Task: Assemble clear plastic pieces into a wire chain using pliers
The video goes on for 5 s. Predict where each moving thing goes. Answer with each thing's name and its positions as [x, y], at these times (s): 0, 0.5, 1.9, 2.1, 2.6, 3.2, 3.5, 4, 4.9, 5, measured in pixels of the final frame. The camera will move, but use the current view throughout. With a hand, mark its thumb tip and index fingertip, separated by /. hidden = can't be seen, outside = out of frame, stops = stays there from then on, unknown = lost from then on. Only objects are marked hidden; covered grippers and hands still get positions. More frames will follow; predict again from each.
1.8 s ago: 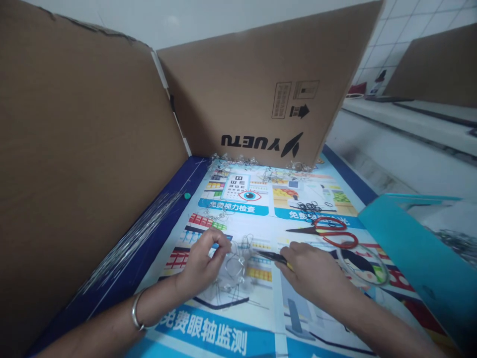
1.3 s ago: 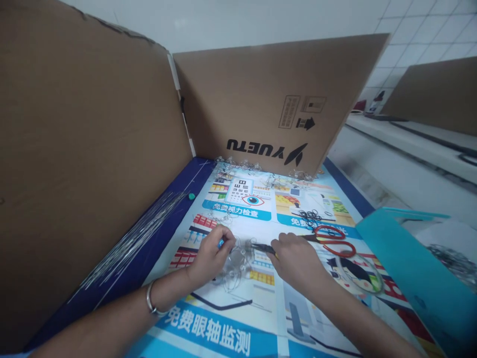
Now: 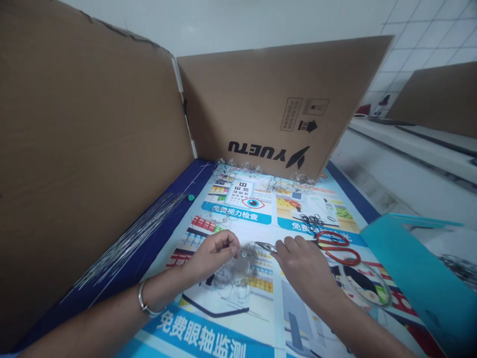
yellow-handled needle-nose pliers: [272, 248] [276, 248] [274, 265] [276, 258] [257, 253] [276, 255] [276, 276] stops
left hand: [238, 249]/[237, 252] [244, 245]/[239, 250] [235, 249]/[238, 248] [236, 249]/[238, 248] [234, 245]/[235, 244] [232, 240]/[233, 236] [232, 245]/[236, 240] [234, 252]/[241, 250] [246, 357]/[244, 354] [244, 353]/[242, 354]
right hand: [279, 251]/[282, 254] [280, 250]/[284, 252] [277, 267]/[282, 269] [279, 263]/[283, 265] [260, 257]/[266, 256] [279, 259]/[283, 257] [282, 282]/[285, 280] [285, 280]/[287, 281] [285, 277]/[289, 280] [284, 277]/[287, 277]

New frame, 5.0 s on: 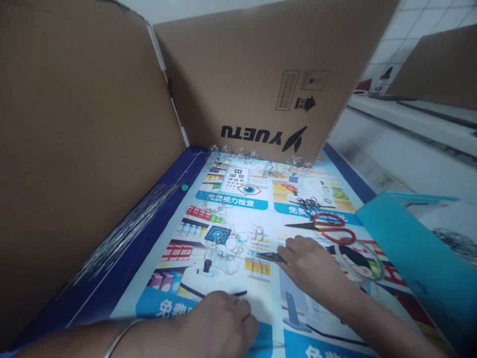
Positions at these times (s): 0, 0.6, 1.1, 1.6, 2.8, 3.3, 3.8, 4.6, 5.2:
yellow-handled needle-nose pliers: [274, 258] [289, 239] [293, 239] [282, 259] [276, 265] [275, 260] [273, 261] [272, 264] [271, 265]
short metal wire: hidden hidden hidden hidden hidden [241, 256] [240, 259] [249, 260] [251, 261]
left hand: [244, 333]/[242, 334] [266, 263]/[264, 269] [268, 262]/[265, 268] [259, 271]/[260, 275] [271, 269]/[269, 271] [249, 234]/[247, 247] [253, 238]/[248, 252] [255, 244]/[250, 259] [255, 246]/[249, 256]
right hand: [281, 260]/[284, 260] [286, 242]/[283, 240] [288, 242]/[285, 240] [277, 265]/[285, 276] [263, 274]/[272, 288] [282, 258]/[276, 251] [287, 258]/[276, 251] [289, 260]/[275, 253] [286, 261]/[275, 254]

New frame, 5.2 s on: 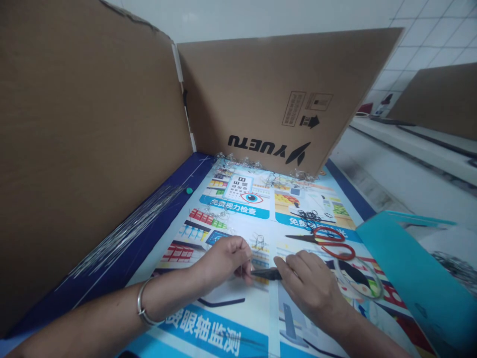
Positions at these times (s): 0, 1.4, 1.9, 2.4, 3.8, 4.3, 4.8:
yellow-handled needle-nose pliers: [271, 273] [274, 269] [265, 281] [265, 281] [273, 293] [263, 294] [264, 292]
left hand: [257, 252]/[250, 262] [253, 253]/[247, 268] [256, 256]/[249, 268] [258, 257]/[249, 270] [256, 276]/[249, 282] [246, 271]/[251, 281] [239, 280]/[238, 288]
right hand: [286, 270]/[275, 263] [280, 271]/[276, 265] [285, 281]/[270, 269] [284, 281]/[269, 269] [272, 300]/[278, 303] [262, 302]/[261, 298] [262, 301]/[259, 296]

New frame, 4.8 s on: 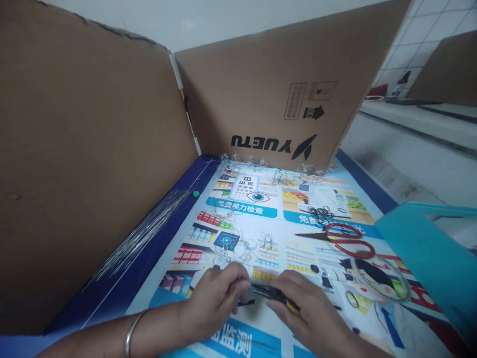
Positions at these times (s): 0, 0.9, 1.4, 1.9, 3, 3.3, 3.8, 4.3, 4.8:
yellow-handled needle-nose pliers: [274, 293] [273, 298] [273, 294] [265, 247] [260, 240] [258, 241] [255, 242] stops
chain of clear plastic pieces: [238, 253] [238, 253] [238, 253] [238, 253] [229, 254] [229, 256] [228, 259] [226, 260] [224, 261]
left hand: [246, 281]/[245, 289] [254, 294]/[244, 301] [250, 290]/[244, 297] [227, 236]/[231, 235] [234, 236]/[235, 244] [233, 235]/[234, 243] [233, 236]/[232, 242] stops
right hand: [271, 302]/[269, 297] [268, 309]/[268, 303] [269, 301]/[267, 296] [265, 252]/[265, 246] [259, 244]/[260, 239] [258, 243]/[260, 239] [256, 243]/[257, 241] stops

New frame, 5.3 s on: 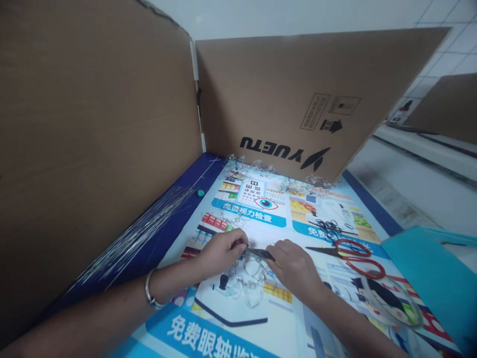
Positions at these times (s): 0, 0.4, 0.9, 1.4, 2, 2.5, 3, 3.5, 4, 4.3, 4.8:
yellow-handled needle-nose pliers: [265, 254] [266, 255] [266, 255] [279, 255] [266, 257] [265, 256] [264, 257] [260, 259] [259, 260] stops
chain of clear plastic pieces: [247, 275] [248, 276] [249, 276] [250, 276] [252, 277] [251, 279] [252, 284] [247, 287] [249, 288] [249, 285] [247, 284]
left hand: [242, 246]/[246, 249] [249, 249]/[254, 253] [248, 250]/[249, 255] [245, 248]/[248, 252] [245, 250]/[249, 255] [243, 251]/[248, 256] [234, 255]/[241, 259] [232, 257]/[239, 263] [244, 256]/[241, 259] [243, 255]/[241, 258] [239, 259]/[243, 263]
right hand: [267, 255]/[269, 256] [266, 256]/[268, 256] [268, 257]/[270, 257] [282, 258]/[285, 258] [277, 254]/[277, 260] [276, 254]/[275, 258] [275, 255]/[274, 257] [270, 254]/[270, 258] [270, 256]/[270, 261] stops

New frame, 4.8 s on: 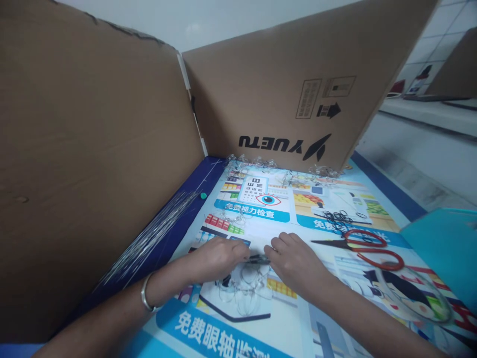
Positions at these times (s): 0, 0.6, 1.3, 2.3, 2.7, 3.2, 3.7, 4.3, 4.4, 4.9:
yellow-handled needle-nose pliers: [262, 260] [263, 261] [263, 262] [271, 265] [263, 265] [263, 264] [263, 264] [264, 266] [264, 266] [276, 262]
right hand: [274, 254]/[273, 259] [276, 256]/[274, 260] [275, 257]/[274, 261] [283, 263]/[282, 266] [277, 263]/[272, 263] [279, 263]/[272, 262] [278, 262]/[273, 262] [278, 264]/[275, 268] [277, 264]/[274, 268] [285, 262]/[285, 265]

